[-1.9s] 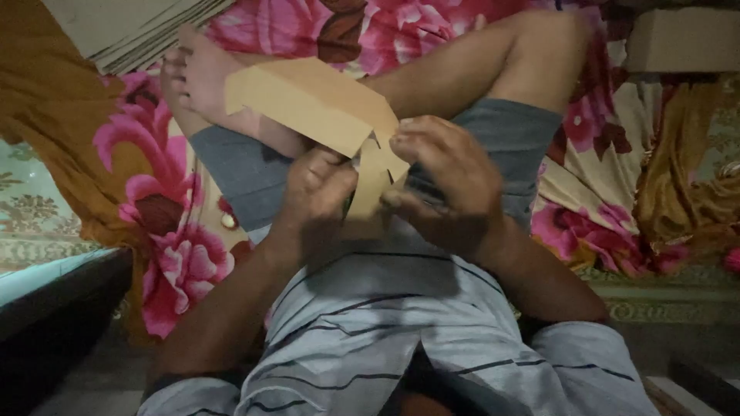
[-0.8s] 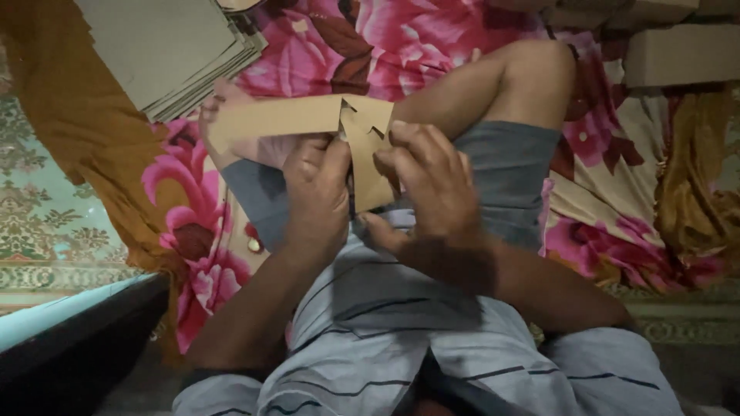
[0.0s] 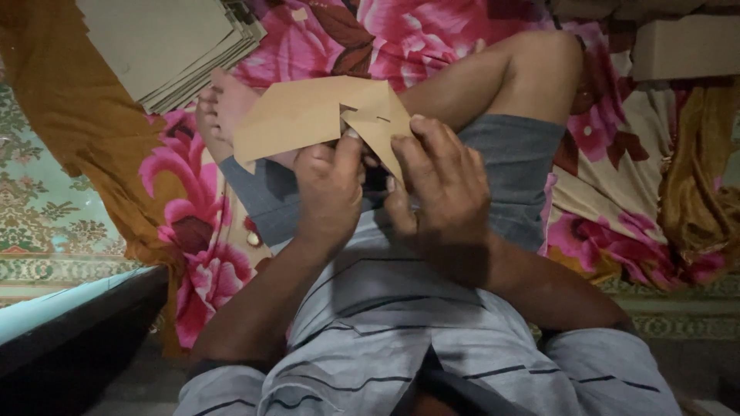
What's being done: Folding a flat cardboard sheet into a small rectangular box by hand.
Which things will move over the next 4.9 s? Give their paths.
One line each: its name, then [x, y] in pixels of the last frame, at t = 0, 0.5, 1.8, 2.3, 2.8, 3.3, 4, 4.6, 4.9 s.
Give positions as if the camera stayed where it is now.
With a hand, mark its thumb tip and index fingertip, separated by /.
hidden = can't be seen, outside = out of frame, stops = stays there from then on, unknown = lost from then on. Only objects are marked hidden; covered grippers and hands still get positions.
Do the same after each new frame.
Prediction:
brown cardboard box with hinged lid: [338, 118] [350, 133] [418, 165] [419, 135] [425, 134] [431, 135] [409, 123] [387, 86] [384, 86]
left hand: [359, 128]/[359, 167] [376, 144]/[388, 131] [417, 188]/[404, 198] [415, 186]/[410, 193] [418, 183]/[410, 193] [415, 182]/[421, 191] [406, 134]/[411, 142] [390, 85]/[389, 120] [385, 88]/[390, 118]
right hand: [396, 177]/[398, 141] [415, 151]/[423, 114] [384, 108]/[369, 69] [414, 143]/[428, 152] [429, 144]/[436, 155] [427, 154]/[440, 157] [460, 149]/[460, 118] [425, 168]/[434, 123] [427, 165]/[460, 133]

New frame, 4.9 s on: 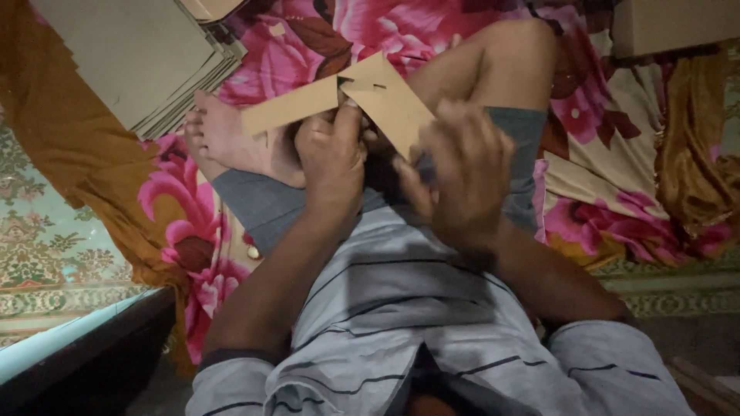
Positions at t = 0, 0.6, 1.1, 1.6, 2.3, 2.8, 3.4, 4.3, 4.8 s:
brown cardboard box with hinged lid: [353, 92] [355, 81] [353, 64] [351, 61] [365, 58] [375, 60] [377, 64] [374, 72] [374, 75]
left hand: [355, 93]/[364, 122] [355, 82]/[360, 107] [349, 66]/[354, 99] [357, 65]/[358, 99] [342, 132]/[350, 134] [339, 73]/[341, 24] [334, 74]/[344, 34] [353, 93]/[347, 77] [341, 87]/[344, 79]
right hand: [404, 165]/[431, 130] [382, 166]/[366, 141] [369, 79]/[348, 74] [360, 70]/[358, 42] [365, 77]/[369, 61] [368, 90]/[366, 73] [372, 91]/[361, 73] [380, 91]/[370, 78] [366, 103]/[361, 82]

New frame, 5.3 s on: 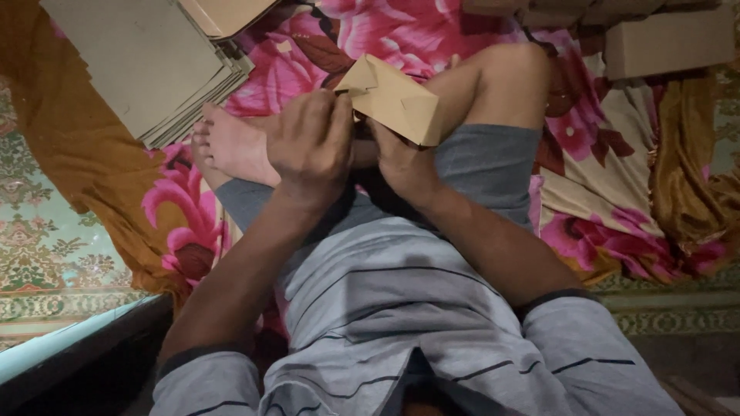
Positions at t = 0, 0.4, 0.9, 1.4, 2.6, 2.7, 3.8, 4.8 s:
brown cardboard box with hinged lid: [376, 95] [378, 96] [381, 96] [379, 98] [378, 178] [374, 175] [362, 174] [358, 168]
left hand: [345, 98]/[346, 97] [345, 101]/[346, 98] [347, 102]/[350, 98] [349, 107]/[347, 105] [352, 152]/[361, 131] [352, 151]/[356, 133] [351, 145]/[341, 141] [332, 157]/[320, 130]
right hand: [377, 120]/[363, 113] [373, 110]/[363, 107] [369, 120]/[369, 113] [377, 121]/[375, 113] [393, 182]/[393, 141] [394, 182]/[387, 153] [364, 176]/[365, 161] [357, 168]/[358, 174]

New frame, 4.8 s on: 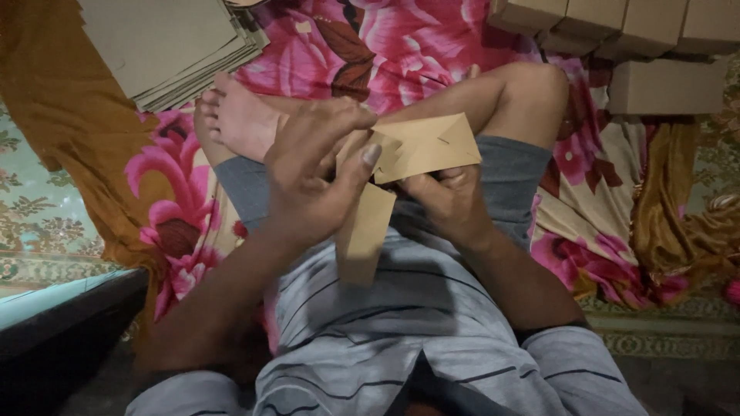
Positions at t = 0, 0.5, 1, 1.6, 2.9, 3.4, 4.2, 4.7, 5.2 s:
brown cardboard box with hinged lid: [399, 159] [424, 147] [426, 138] [430, 133] [416, 142] stops
left hand: [379, 145]/[374, 115] [401, 184]/[419, 158] [427, 216]/[410, 160] [359, 144]/[361, 143] [390, 157]/[390, 153] [397, 144]/[393, 150] [385, 145]/[386, 148] [380, 144]/[384, 145] [386, 135]/[391, 139]
right hand: [393, 160]/[392, 166] [402, 166]/[399, 144] [421, 151]/[417, 138] [424, 147]/[420, 135] [415, 156]/[405, 151] [422, 145]/[417, 146] [412, 147]/[401, 156] [407, 150]/[404, 159] [418, 152]/[411, 148]

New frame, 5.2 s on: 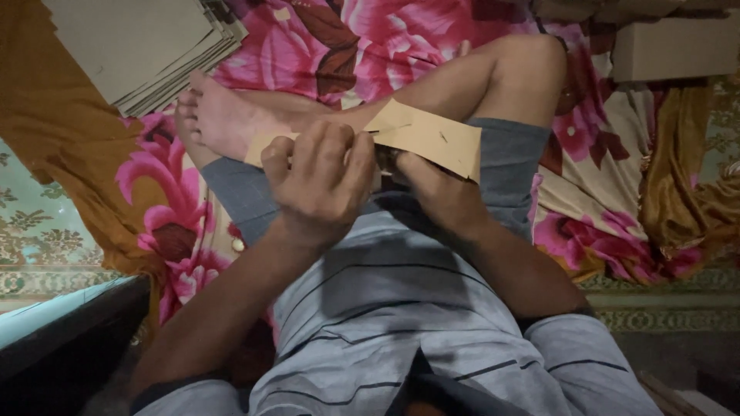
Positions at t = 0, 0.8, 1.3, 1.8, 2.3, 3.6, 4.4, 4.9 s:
brown cardboard box with hinged lid: [395, 134] [386, 139] [384, 144] [407, 177] [398, 185] [406, 171] [381, 174] [370, 168]
left hand: [362, 130]/[369, 134] [358, 128]/[365, 132] [357, 138]/[360, 139] [409, 185]/[421, 185] [392, 188]/[390, 203] [405, 183]/[407, 210] [405, 157]/[400, 156] [399, 145]/[399, 139]
right hand: [401, 144]/[394, 140] [386, 169]/[389, 139] [432, 248]/[413, 234] [447, 186]/[428, 153] [444, 186]/[424, 156] [439, 151]/[430, 131] [428, 149]/[404, 125] [426, 166]/[412, 146]

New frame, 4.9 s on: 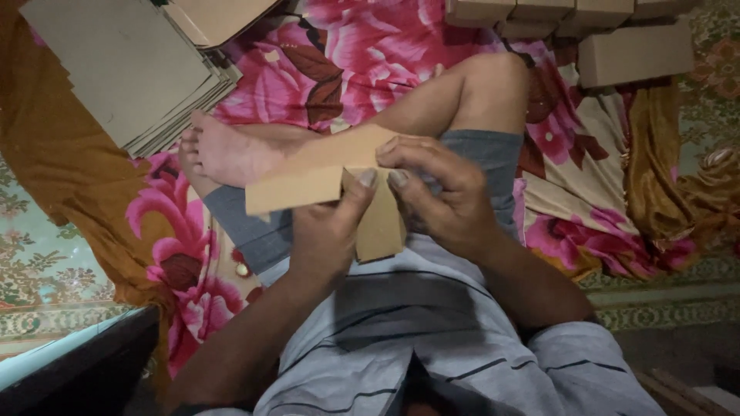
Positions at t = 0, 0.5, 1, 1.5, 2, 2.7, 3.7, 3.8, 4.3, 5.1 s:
brown cardboard box with hinged lid: [347, 179] [351, 184] [343, 173] [322, 171] [317, 161] [421, 140] [392, 150] [394, 149] [403, 152] [320, 149]
left hand: [369, 157]/[371, 153] [377, 170]/[369, 158] [388, 182]/[374, 163] [376, 194]/[363, 169] [368, 192]/[357, 160] [367, 184]/[358, 185] [356, 193]/[353, 192] [355, 191]/[353, 191] [346, 194]/[346, 179] [314, 121]/[318, 120]
right hand: [395, 174]/[382, 157] [399, 191]/[392, 178] [384, 200]/[382, 196] [390, 184]/[386, 178] [379, 179]/[375, 178] [454, 87]/[431, 120] [496, 129]/[506, 95] [474, 146]/[499, 103] [509, 162]/[506, 123] [482, 259]/[457, 233]

